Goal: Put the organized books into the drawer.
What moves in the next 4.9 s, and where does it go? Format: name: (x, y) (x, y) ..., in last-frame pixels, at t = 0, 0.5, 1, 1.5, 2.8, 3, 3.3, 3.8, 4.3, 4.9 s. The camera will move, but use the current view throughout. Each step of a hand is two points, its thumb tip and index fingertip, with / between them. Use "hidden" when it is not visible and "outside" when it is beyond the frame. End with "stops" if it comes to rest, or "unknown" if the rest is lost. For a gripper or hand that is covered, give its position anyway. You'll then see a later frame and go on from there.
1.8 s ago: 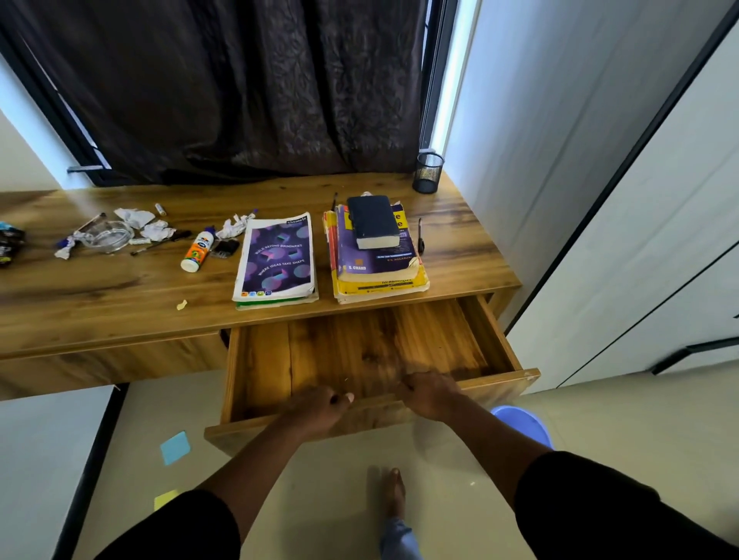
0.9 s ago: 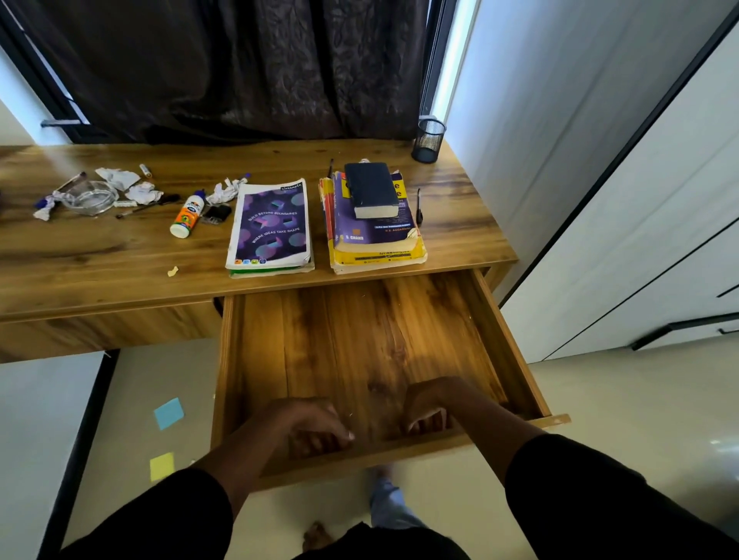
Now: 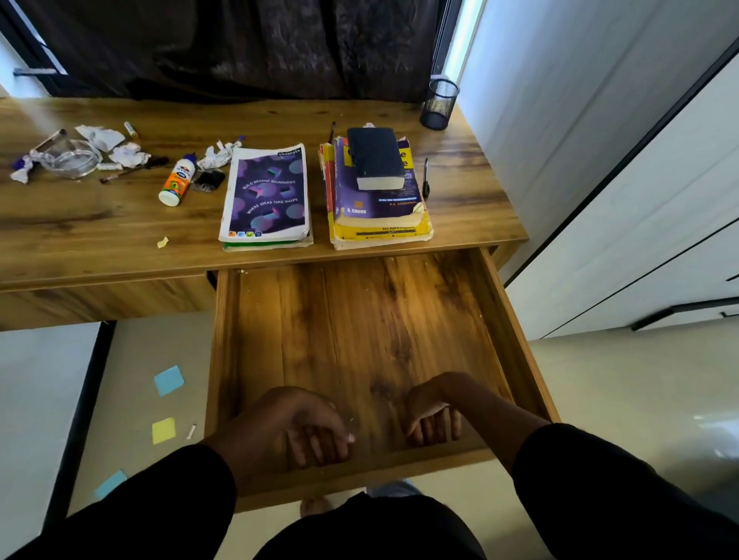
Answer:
wooden desk drawer: (369, 367) (369, 343) stops
stack of yellow and purple books with dark book on top: (376, 191) (376, 191) (377, 191) (382, 195) (380, 234) (379, 210) (383, 238) (417, 343) (441, 364) (439, 367)
left hand: (354, 443)/(344, 459) (347, 237)/(345, 240) (358, 161)/(343, 181) (379, 167)/(360, 183) (367, 204)/(329, 222) (366, 181)/(326, 196) (372, 219)/(334, 216) (411, 339)/(380, 315) (436, 356)/(407, 340) (433, 353)/(407, 343)
right hand: (404, 432)/(422, 444) (413, 227)/(418, 228) (402, 171)/(417, 188) (401, 163)/(412, 191) (395, 203)/(420, 208) (400, 189)/(424, 191) (408, 225)/(411, 218) (440, 339)/(439, 307) (460, 352)/(456, 334) (452, 348)/(456, 342)

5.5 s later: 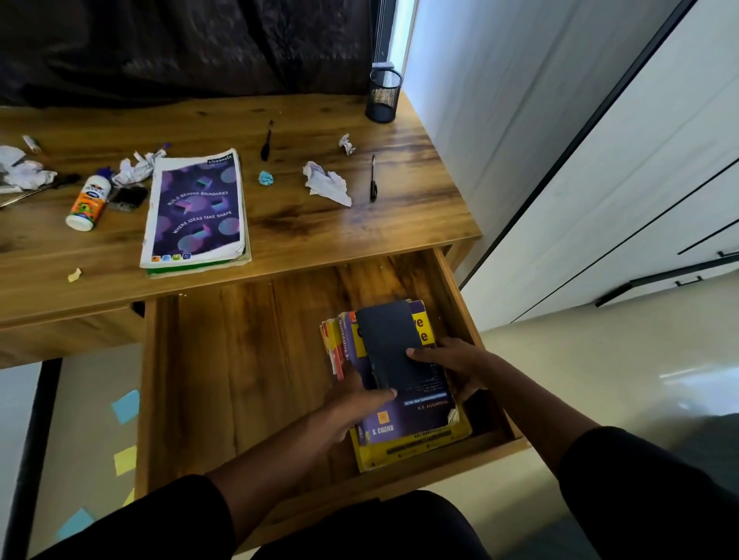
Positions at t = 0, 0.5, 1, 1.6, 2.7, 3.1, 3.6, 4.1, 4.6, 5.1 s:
stack of yellow and purple books with dark book on top: (395, 383) (401, 385) (405, 386) (397, 387) (373, 392) stops
stack of notebooks with purple patterned cover: (196, 210) (196, 210) (196, 210) (196, 210) (188, 210) (190, 209) (188, 218) (203, 333) (241, 427) (231, 455)
left hand: (398, 388)/(355, 356) (384, 347)/(348, 303) (385, 369)/(355, 322) (386, 409)/(362, 344) (175, 256)/(151, 250) (159, 232)/(156, 239) (170, 278)/(158, 263) (179, 387)/(186, 334) (227, 411)/(223, 402) (232, 433)/(220, 417)
right hand: (406, 355)/(425, 354) (382, 336)/(403, 296) (389, 349)/(399, 317) (395, 385)/(400, 342) (240, 262)/(252, 239) (225, 245)/(239, 233) (240, 231)/(261, 226) (280, 312)/(280, 294) (295, 390)/(300, 357) (279, 417)/(295, 386)

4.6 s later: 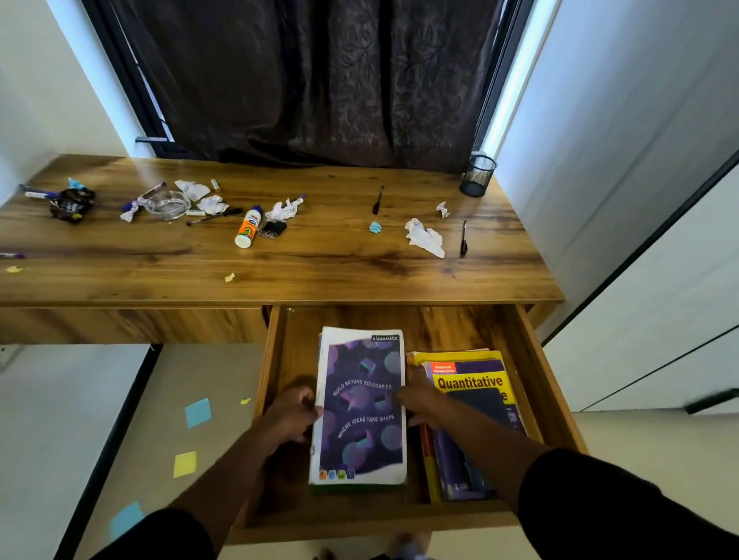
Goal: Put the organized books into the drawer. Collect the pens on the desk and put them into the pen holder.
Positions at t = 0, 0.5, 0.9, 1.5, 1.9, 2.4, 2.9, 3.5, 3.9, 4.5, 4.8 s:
wooden desk drawer: (410, 413) (410, 413) (410, 413) (404, 405) (402, 392) (403, 360) (403, 334) (404, 319) (407, 315) (418, 312) (418, 312)
stack of notebooks with purple patterned cover: (359, 406) (355, 424) (355, 405) (355, 405) (355, 405) (355, 405) (355, 405) hidden hidden hidden hidden
left hand: (323, 409)/(319, 401) (322, 431)/(313, 415) (381, 528)/(374, 505) (372, 530)/(363, 494) (370, 493)/(365, 457) (364, 421)/(373, 354) (365, 352)/(350, 276) (364, 319)/(353, 291) (365, 302)/(355, 290) (354, 323)/(347, 305) (356, 323)/(347, 300)
right hand: (384, 403)/(388, 376) (364, 427)/(375, 406) (396, 527)/(388, 487) (398, 531)/(390, 487) (392, 496)/(382, 453) (387, 419)/(377, 370) (381, 356)/(380, 286) (380, 322)/(381, 287) (384, 314)/(382, 288) stops

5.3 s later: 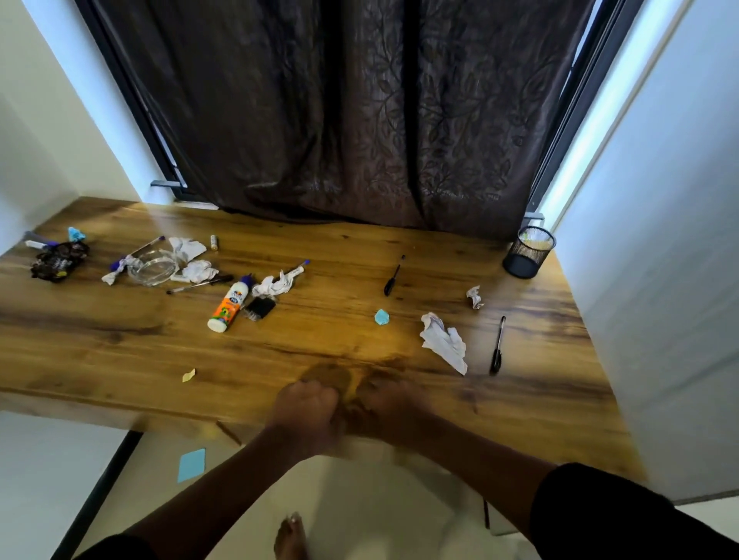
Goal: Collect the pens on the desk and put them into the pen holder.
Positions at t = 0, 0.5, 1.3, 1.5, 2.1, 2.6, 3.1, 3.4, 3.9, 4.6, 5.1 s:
black pen: (498, 346) (497, 335) (385, 309) (340, 341) (318, 333) (296, 321) (253, 308) (183, 301) (180, 298) (183, 287) (129, 308)
black pen: (394, 276) (394, 276) (394, 276) (394, 276) (393, 275) (300, 255) (254, 302) (185, 295) (181, 294) (183, 283) (129, 303)
blue pen: (296, 271) (296, 271) (296, 271) (296, 271) (296, 271) hidden hidden hidden (262, 271) (185, 282) (126, 309)
left hand: (340, 421)/(323, 416) (363, 338)/(363, 339) (349, 284)/(374, 318) (349, 293)/(364, 319) (324, 291)/(342, 306) (273, 285)/(302, 293) (220, 272)/(255, 274) (156, 263)/(189, 267) (152, 260)/(183, 265) (143, 255)/(177, 255) (84, 281)/(120, 278)
right hand: (347, 412)/(364, 400) (483, 339)/(494, 325) (390, 304)/(385, 300) (354, 309)/(348, 307) (398, 284)/(379, 275) (300, 258)/(302, 255) (289, 245)/(282, 246) (282, 258)/(282, 259) (272, 254)/(275, 258) (173, 250)/(175, 253) (221, 276)/(222, 272)

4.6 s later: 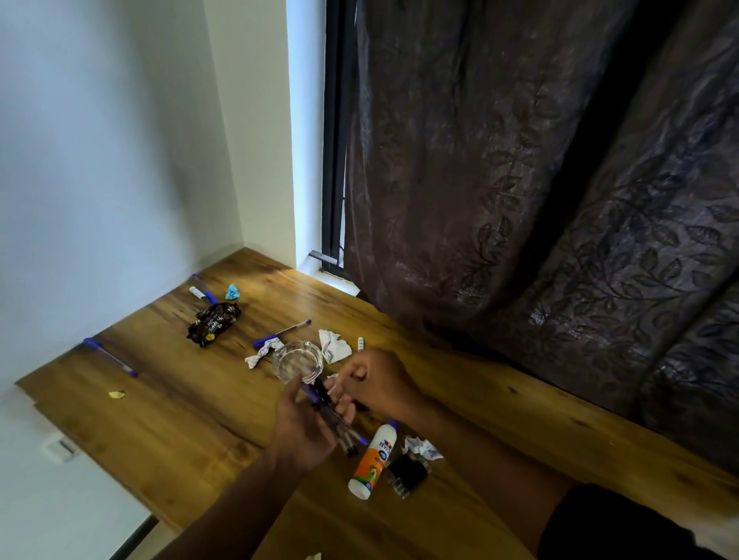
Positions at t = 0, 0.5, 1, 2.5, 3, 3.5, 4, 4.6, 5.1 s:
black pen: (331, 421) (265, 425) (239, 424) hidden hidden hidden hidden hidden hidden
black pen: (335, 418) (267, 421) (240, 420) hidden hidden hidden hidden hidden hidden
blue pen: (337, 417) (264, 429) (236, 429) hidden hidden hidden hidden hidden hidden
black pen: (346, 407) (340, 404) (306, 406) (186, 393) hidden hidden hidden hidden hidden
blue pen: (283, 333) (283, 333) (283, 333) (227, 310) (156, 395) (108, 429) (96, 395) hidden hidden
blue pen: (111, 357) (111, 357) (111, 357) (111, 357) (111, 357) (108, 353) (93, 354) (113, 383) (126, 374)
left hand: (307, 372)/(340, 383) (238, 384)/(272, 389) (218, 380)/(252, 386) (167, 361)/(197, 358) (118, 360)/(159, 362) (65, 398)/(116, 391) (51, 366)/(105, 359) (85, 351)/(123, 347) (102, 340)/(137, 337)
right hand: (341, 381)/(343, 387) (367, 407)/(367, 400) (313, 384)/(314, 380) (242, 319)/(238, 318) (152, 362)/(154, 365) (118, 367)/(126, 365) (115, 371)/(119, 367) (210, 295)/(211, 295) (211, 299)/(221, 288)

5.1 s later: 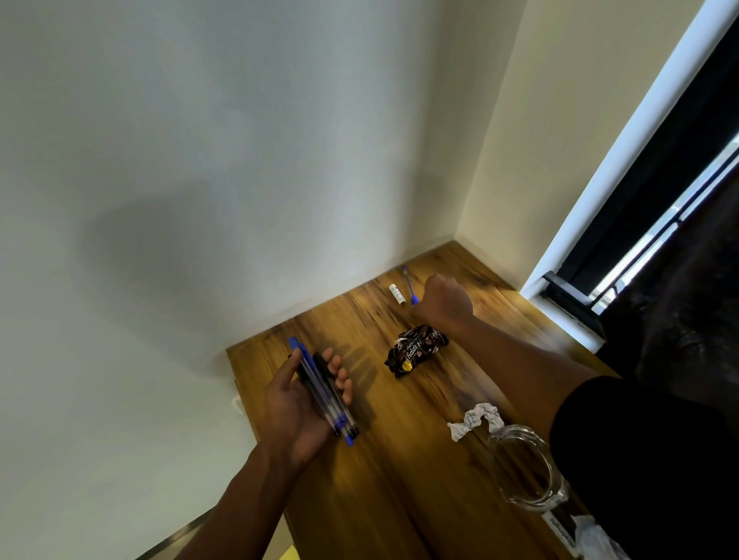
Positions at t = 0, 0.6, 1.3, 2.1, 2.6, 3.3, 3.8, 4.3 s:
blue pen: (316, 382) (332, 390) (546, 545) hidden hidden hidden hidden hidden
blue pen: (410, 286) (404, 258) (560, 524) outside outside hidden hidden hidden
left hand: (306, 350)/(337, 350) (308, 350)/(357, 357) (529, 457)/(576, 486) outside outside unknown
right hand: (413, 310)/(428, 300) (422, 283)/(435, 291) (550, 446)/(578, 461) outside outside unknown

